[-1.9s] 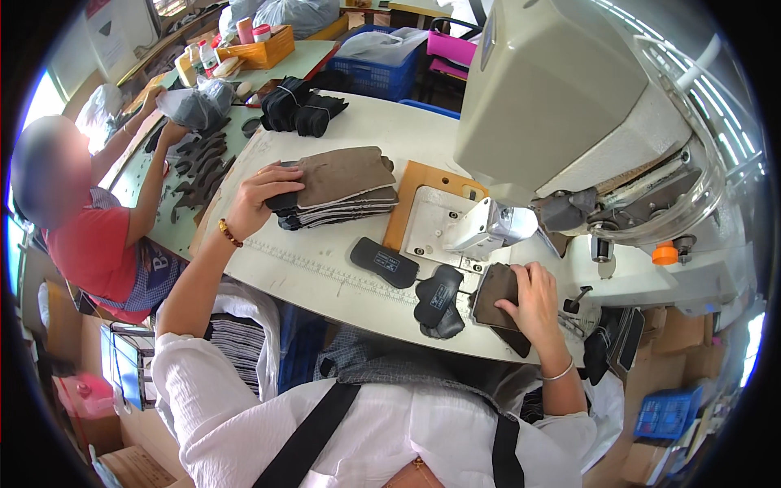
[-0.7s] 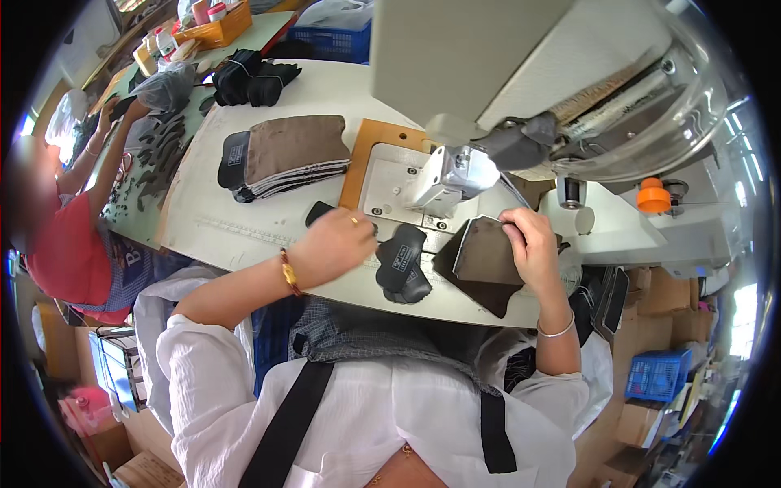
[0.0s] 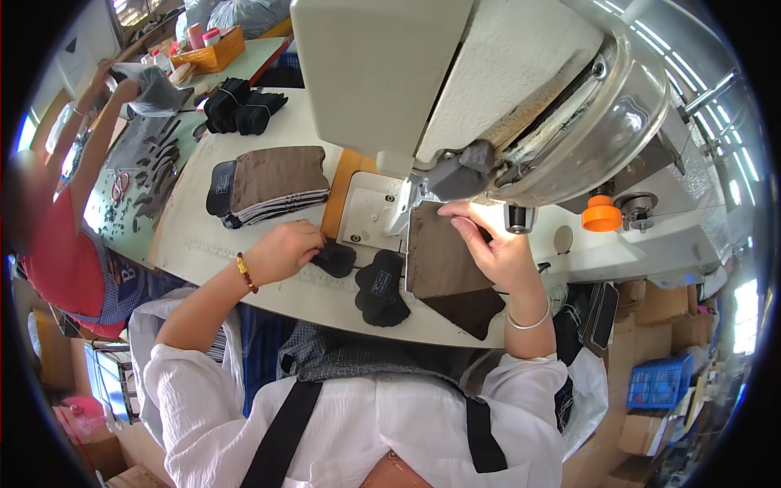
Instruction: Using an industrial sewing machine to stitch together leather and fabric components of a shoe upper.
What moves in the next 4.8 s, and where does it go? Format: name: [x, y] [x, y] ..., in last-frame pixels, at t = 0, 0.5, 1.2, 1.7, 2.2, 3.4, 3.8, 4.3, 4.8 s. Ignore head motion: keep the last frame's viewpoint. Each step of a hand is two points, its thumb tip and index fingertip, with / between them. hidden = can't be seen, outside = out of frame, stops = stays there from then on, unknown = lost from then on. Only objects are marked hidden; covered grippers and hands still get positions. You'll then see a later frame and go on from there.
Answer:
brown fabric panel: [444, 251] [444, 247] [434, 257] [438, 265] [433, 268] [436, 273] [435, 260] [420, 258] [427, 258]
black printed leather tab: [333, 257] [327, 258] [409, 225] [439, 219] [428, 216] [420, 199] [417, 199] [432, 160] [446, 194]
left hand: [315, 258]/[318, 251] [318, 259]/[319, 250] [354, 240]/[377, 223] [397, 238]/[414, 229] [385, 237]/[391, 221] [386, 228]/[405, 216] [392, 218]/[408, 203] [394, 229]/[410, 207] [389, 239]/[403, 228]
right hand: [456, 222]/[446, 215] [459, 216]/[448, 208] [454, 231]/[450, 220] [458, 240]/[464, 232] [461, 241]/[469, 227] [483, 233]/[469, 222] [452, 250]/[468, 205] [458, 259]/[446, 232] [455, 267]/[443, 254]

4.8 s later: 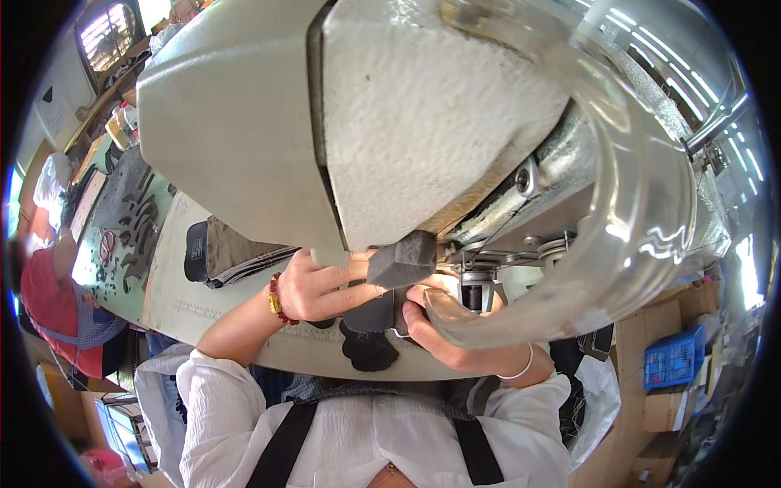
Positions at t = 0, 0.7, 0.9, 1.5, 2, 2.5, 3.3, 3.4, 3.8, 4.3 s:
brown fabric panel: [402, 310] [415, 298] [411, 301] hidden hidden hidden hidden hidden hidden hidden
left hand: [361, 294]/[374, 282] [368, 290]/[374, 287] [359, 288]/[368, 289] [359, 286]/[366, 266] [353, 273]/[366, 261] [362, 284]/[369, 283] [355, 277]/[367, 279] [358, 275]/[367, 276] [356, 274]/[363, 275] [351, 273]/[353, 264]
right hand: [432, 314]/[417, 304] [414, 326]/[399, 315] [423, 325]/[400, 317] [416, 293]/[403, 290] [419, 283]/[403, 276] [426, 285]/[410, 277] [417, 275]/[401, 273] [417, 281]/[404, 276] [414, 293]/[404, 282] [417, 290]/[411, 277]

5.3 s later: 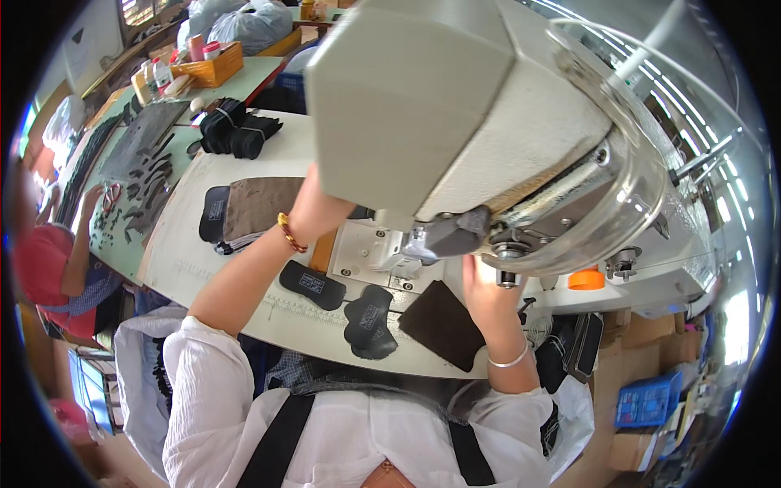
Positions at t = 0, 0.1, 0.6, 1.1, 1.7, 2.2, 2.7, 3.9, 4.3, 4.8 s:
brown fabric panel: hidden [370, 210] [344, 200] [275, 184] [273, 205] stops
black printed leather tab: [361, 212] [333, 187] [285, 218] [216, 210] [215, 217] stops
black printed leather tab: [369, 317] [369, 317] [369, 317] [369, 317] [369, 317] [369, 317] [374, 311] [434, 350] [433, 357] [432, 360]
left hand: [355, 189]/[364, 174] [340, 175]/[343, 172] [292, 212]/[297, 206] [217, 205]/[228, 184] [194, 219]/[226, 210] [333, 326]/[340, 318] [368, 308]/[371, 278] [422, 348]/[412, 345] stops
right hand: [465, 259]/[472, 247] [463, 277]/[468, 262] [434, 331]/[455, 292] [435, 330]/[456, 289] [434, 327]/[457, 284] [432, 322]/[452, 287] [431, 318]/[454, 283] [444, 346]/[448, 345] [444, 349]/[451, 347] [457, 355]/[461, 356]

